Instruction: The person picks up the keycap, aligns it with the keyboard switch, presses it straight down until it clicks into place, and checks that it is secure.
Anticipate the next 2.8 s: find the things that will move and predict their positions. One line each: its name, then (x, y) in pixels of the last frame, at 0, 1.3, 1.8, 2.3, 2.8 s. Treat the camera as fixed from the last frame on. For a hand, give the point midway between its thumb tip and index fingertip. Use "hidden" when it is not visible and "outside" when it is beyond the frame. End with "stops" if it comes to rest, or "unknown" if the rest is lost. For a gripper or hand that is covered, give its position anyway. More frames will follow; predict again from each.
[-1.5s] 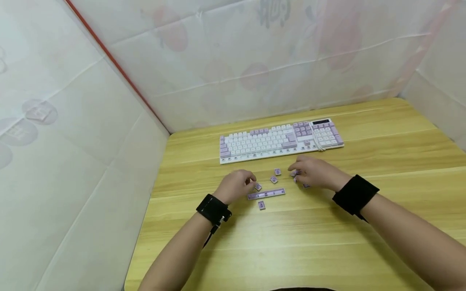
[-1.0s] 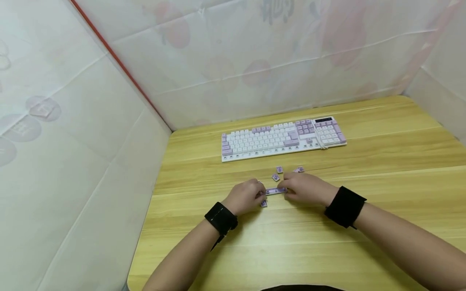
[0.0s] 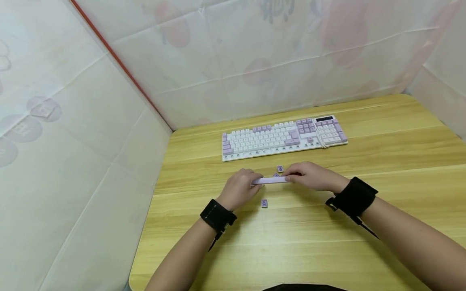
long purple spacebar keycap: (271, 180) (269, 178) (269, 179) (267, 176) (262, 170)
left hand: (267, 185) (265, 182) (269, 183) (263, 181) (259, 173)
right hand: (288, 181) (288, 181) (277, 183) (282, 176) (277, 172)

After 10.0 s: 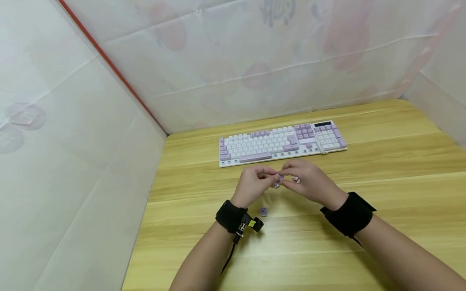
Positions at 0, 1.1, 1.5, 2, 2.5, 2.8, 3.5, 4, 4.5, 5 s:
small purple keycap: (280, 177) (285, 150) (280, 151) stops
left hand: (284, 177) (273, 168) stops
right hand: (283, 181) (291, 153) (286, 153) (285, 154) (284, 154) (286, 155) (288, 156) (287, 159) (275, 187) (274, 185)

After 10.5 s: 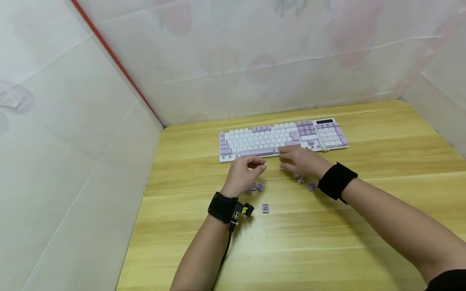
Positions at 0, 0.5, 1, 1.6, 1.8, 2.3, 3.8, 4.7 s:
small purple keycap: hidden hidden (303, 172) (302, 170) (300, 166) (287, 170) stops
left hand: (270, 166) (270, 166) (270, 167) (272, 168) (275, 168) (288, 170) stops
right hand: (284, 162) (295, 164) (306, 174) (307, 171) (303, 167) (290, 168) (289, 173) (289, 176)

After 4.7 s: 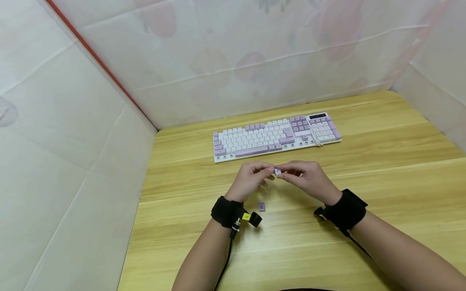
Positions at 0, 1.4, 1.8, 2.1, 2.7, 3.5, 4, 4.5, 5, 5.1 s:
small purple keycap: (277, 171) (309, 142) (307, 144) stops
small purple keycap: (291, 172) (291, 172) (291, 172) (291, 172) (291, 172) (291, 172) (291, 172) (289, 172) (280, 166) (280, 166)
right hand: (283, 174) (316, 143) (313, 146) (311, 146) (312, 145) (311, 147) (308, 154) (291, 178) (283, 167) (283, 167)

